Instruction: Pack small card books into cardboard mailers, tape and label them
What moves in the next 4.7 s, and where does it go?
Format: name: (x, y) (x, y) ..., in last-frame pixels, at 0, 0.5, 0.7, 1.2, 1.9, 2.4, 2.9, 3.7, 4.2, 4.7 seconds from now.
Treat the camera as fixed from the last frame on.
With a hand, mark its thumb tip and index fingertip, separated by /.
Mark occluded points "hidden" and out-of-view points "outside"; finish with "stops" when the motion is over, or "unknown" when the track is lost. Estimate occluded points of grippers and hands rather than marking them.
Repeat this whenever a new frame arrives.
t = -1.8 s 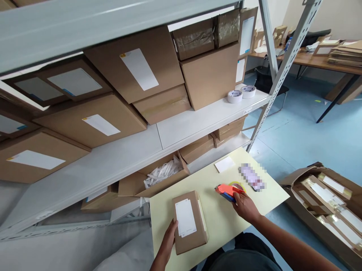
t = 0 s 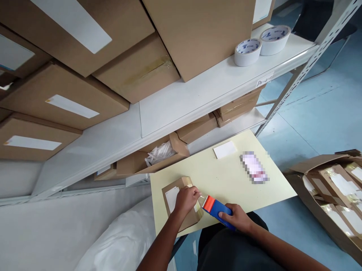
small cardboard mailer box: (181, 202) (178, 208) (179, 208) (172, 211) (171, 210) (170, 206) (171, 203) (172, 200) (168, 199) (176, 192)
orange and blue tape dispenser: (218, 211) (210, 214) (209, 217) (219, 229) (211, 220) (214, 223) (211, 235) (212, 222) (218, 227) (209, 232)
left hand: (199, 192)/(199, 196) (192, 192)/(197, 179) (191, 209)/(197, 195) (180, 209)/(178, 196) (194, 223)/(196, 209) (195, 192)/(197, 189) (170, 174)/(174, 173) (185, 179)/(186, 179) (193, 201)/(197, 195) (183, 170)/(186, 168)
right hand: (218, 212)/(222, 216) (206, 204)/(208, 213) (206, 206)/(207, 214) (217, 211)/(213, 219) (216, 207)/(210, 214) (218, 206)/(212, 214) (213, 215)/(209, 224) (215, 205)/(209, 214) (220, 211)/(214, 218) (211, 212)/(206, 220)

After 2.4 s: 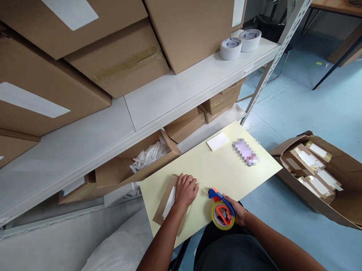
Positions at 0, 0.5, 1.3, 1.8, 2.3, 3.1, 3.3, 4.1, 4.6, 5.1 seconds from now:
small cardboard mailer box: (173, 204) (172, 204) (173, 199) (170, 197) (176, 190) (177, 195) (179, 196) (181, 195) (176, 203) (176, 201)
orange and blue tape dispenser: (222, 209) (221, 221) (219, 209) (226, 212) (218, 220) (221, 218) (217, 215) (222, 210) (227, 163) (207, 129)
left hand: (198, 183)/(198, 181) (167, 173)/(170, 172) (184, 174)/(185, 174) (197, 193)/(200, 186) (180, 166)/(183, 164) (187, 170)/(190, 169) (191, 171)/(194, 171) (189, 170)/(192, 170) (191, 184)/(188, 173) (191, 203)/(179, 189)
right hand: (222, 193)/(217, 202) (219, 203)/(216, 213) (219, 193)/(215, 203) (225, 197)/(220, 206) (216, 201)/(212, 210) (210, 204)/(214, 211) (206, 206)/(211, 209) (214, 203)/(225, 208) (227, 159)/(227, 166) (207, 133)/(207, 137)

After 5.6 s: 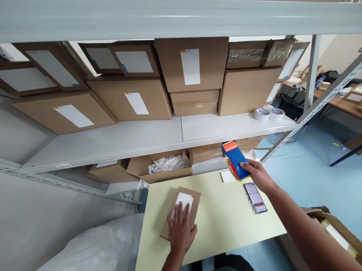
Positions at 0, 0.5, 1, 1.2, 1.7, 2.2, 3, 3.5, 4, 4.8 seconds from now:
small cardboard mailer box: (182, 215) (182, 215) (182, 214) (183, 214) (182, 221) (192, 216) (195, 218) stops
orange and blue tape dispenser: (236, 160) (238, 155) (223, 124) (218, 127) stops
left hand: (191, 222)/(188, 204) (190, 223)/(188, 204) (189, 222)/(188, 205) (189, 223)/(189, 205) (180, 225)/(181, 205) (175, 225)/(173, 220) (173, 224)/(172, 219) (175, 220)/(173, 213) (175, 222)/(173, 215) (193, 207)/(194, 199)
right hand: (240, 162)/(237, 166) (242, 156)/(238, 159) (224, 132)/(227, 130) (221, 129)/(221, 125) (207, 203)/(208, 197) (200, 200)/(201, 186) (217, 222)/(215, 213) (217, 219)/(216, 207) (216, 221)/(216, 206) (230, 187)/(229, 182)

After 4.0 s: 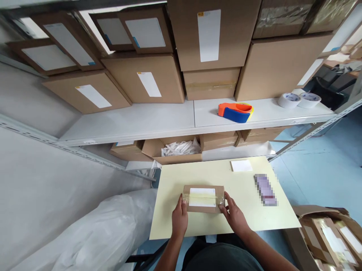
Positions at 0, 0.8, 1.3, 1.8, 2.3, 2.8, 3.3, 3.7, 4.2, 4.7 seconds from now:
white adhesive label: (241, 166) (241, 166) (241, 166) (240, 163) (223, 161) (219, 169) (205, 170) (204, 193) (179, 204) (178, 197)
left hand: (183, 200)/(182, 194) (200, 190)/(202, 182) (238, 171)/(239, 165) (243, 166)/(240, 169) (223, 153)/(221, 157) (215, 165)/(214, 169) (200, 164)/(198, 168) (193, 184)/(192, 188) (163, 194)/(168, 195) (171, 208)/(174, 201)
right hand: (222, 205)/(223, 192) (238, 176)/(238, 171) (244, 179)/(244, 174) (247, 165)/(246, 161) (235, 161)/(230, 154) (233, 165)/(227, 161) (235, 164)/(229, 159) (222, 176)/(216, 178) (193, 199)/(197, 200) (174, 197)/(179, 200)

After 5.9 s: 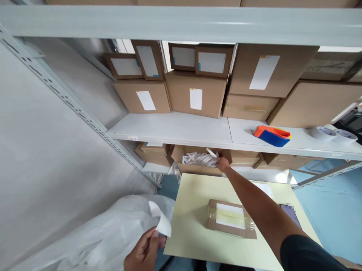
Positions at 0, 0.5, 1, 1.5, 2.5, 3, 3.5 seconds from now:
small cardboard mailer box: (231, 219) (231, 219) (231, 219) (231, 219) (224, 212) (257, 224) outside
white adhesive label: hidden (231, 220) (236, 215) (232, 213) (228, 212) (266, 227) outside
right hand: (213, 159)/(215, 159) (247, 205)/(237, 209) (245, 212)/(243, 212) (243, 212)/(239, 213) (244, 227)/(250, 211) (283, 255)/(284, 236) outside

